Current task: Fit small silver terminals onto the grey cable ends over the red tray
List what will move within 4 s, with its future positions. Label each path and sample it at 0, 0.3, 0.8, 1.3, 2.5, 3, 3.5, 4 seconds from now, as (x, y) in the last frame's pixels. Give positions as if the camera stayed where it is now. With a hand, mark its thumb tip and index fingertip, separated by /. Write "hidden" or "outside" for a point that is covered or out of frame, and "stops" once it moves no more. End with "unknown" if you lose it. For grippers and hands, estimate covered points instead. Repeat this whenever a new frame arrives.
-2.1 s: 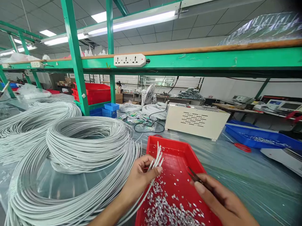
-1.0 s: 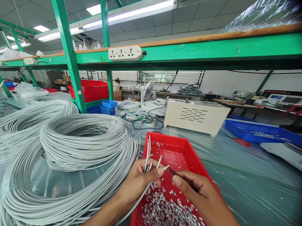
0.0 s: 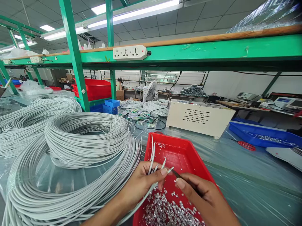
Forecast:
bunch of grey cable ends: (155, 169) (154, 170) (155, 171) (155, 173) (160, 177) (161, 186) (159, 176) (161, 178)
small dark snips: (184, 180) (183, 181) (184, 181) (183, 182) (198, 185) (198, 185) (209, 181) (199, 184)
left hand: (170, 169)/(166, 186) (172, 173)/(168, 178) (169, 170)/(163, 185) (170, 175)/(163, 184) (180, 184)/(171, 189) (175, 186)/(169, 196) (173, 178)/(166, 185) (174, 177)/(175, 195)
right hand: (174, 177)/(176, 192) (173, 180)/(174, 192) (173, 179)/(174, 190) (172, 181)/(175, 195) (178, 182)/(179, 188) (178, 184)/(183, 191) (192, 179)/(186, 175) (179, 180)/(177, 182)

